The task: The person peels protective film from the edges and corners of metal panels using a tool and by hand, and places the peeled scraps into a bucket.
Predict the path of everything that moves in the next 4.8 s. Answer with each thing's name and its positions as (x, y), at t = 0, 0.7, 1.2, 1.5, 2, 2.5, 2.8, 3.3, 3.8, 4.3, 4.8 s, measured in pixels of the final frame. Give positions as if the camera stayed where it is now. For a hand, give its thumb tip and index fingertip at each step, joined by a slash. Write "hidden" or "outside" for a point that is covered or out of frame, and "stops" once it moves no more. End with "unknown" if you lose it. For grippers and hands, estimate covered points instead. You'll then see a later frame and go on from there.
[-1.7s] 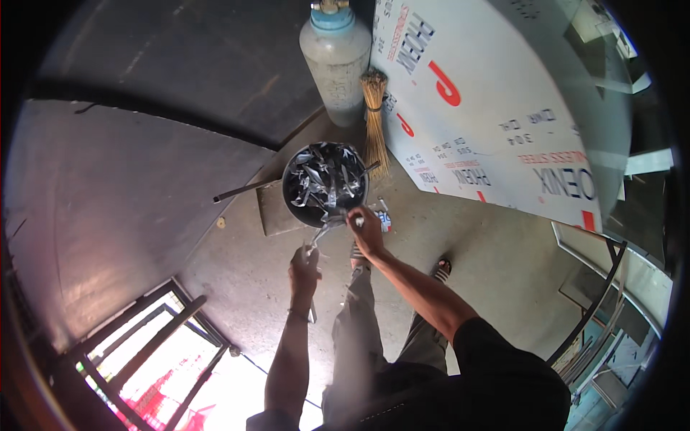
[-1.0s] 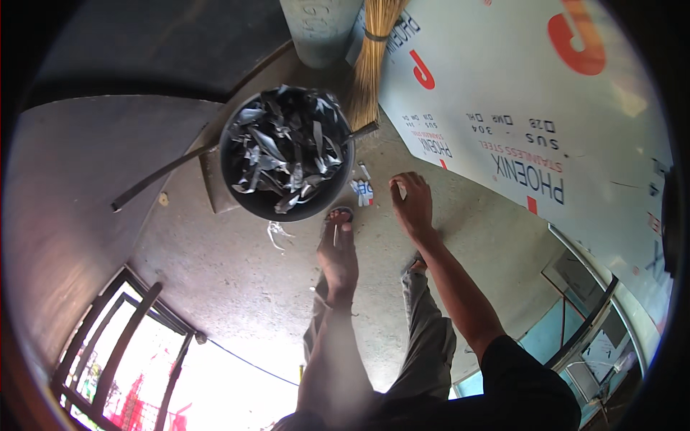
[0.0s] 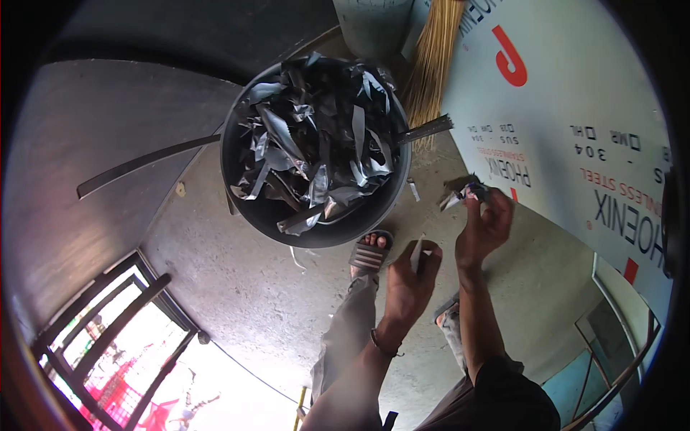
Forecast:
dark round bucket of film scraps: (315, 151) (253, 153) (373, 218) (466, 276) (546, 296) (570, 290) (565, 302) (599, 314) stops
flat pointed metal blade tool: (416, 256) (312, 344) (232, 394) (194, 413) outside (615, 356) (615, 308) (612, 275) (593, 283) (599, 273) (630, 281)
left hand: (435, 251)/(430, 248) (235, 372)/(245, 370) (196, 348)/(202, 344) (211, 389)/(214, 387) outside (622, 338)/(607, 343) (624, 295)/(613, 303) (619, 262)/(611, 275) (603, 258)/(596, 272) (607, 248)/(600, 262) (641, 250)/(630, 263)
right hand: (462, 191)/(471, 187) (371, 179)/(387, 164) (426, 263)/(439, 251) (480, 312)/(486, 295) (528, 327)/(529, 320) (541, 322)/(540, 318) (547, 317)/(539, 322) (582, 276)/(587, 280) (563, 270)/(564, 271) (545, 266)/(551, 266) (571, 286)/(568, 283)

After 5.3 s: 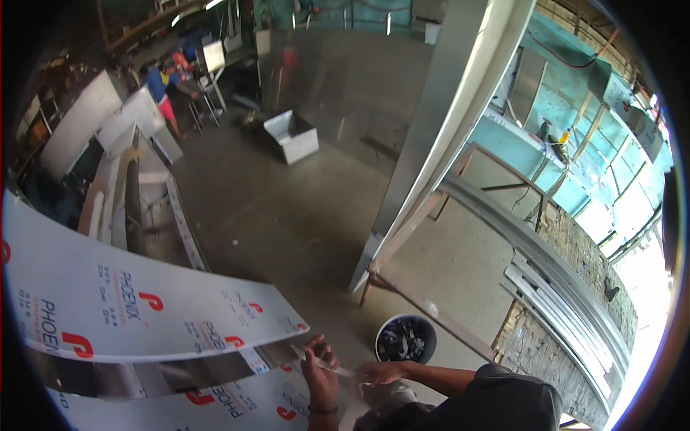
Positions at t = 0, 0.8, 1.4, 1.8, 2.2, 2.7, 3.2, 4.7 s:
flat pointed metal blade tool: (330, 366) (316, 262) (312, 148) (311, 108) (318, 176) (338, 189) (345, 196) (337, 221)
left hand: (304, 351)/(319, 337) (272, 261)/(295, 265) (314, 154)/(327, 171) (316, 110)/(325, 130) (321, 178)/(315, 196) (340, 191)/(340, 204) (355, 194)/(348, 210) (326, 219)/(317, 217)
right hand: (353, 384)/(353, 390) (332, 289)/(328, 294) (306, 188)/(316, 191) (364, 238)/(372, 241) (377, 248)/(370, 252) (388, 264)/(388, 262) (387, 262)/(382, 265) (364, 243)/(365, 247)

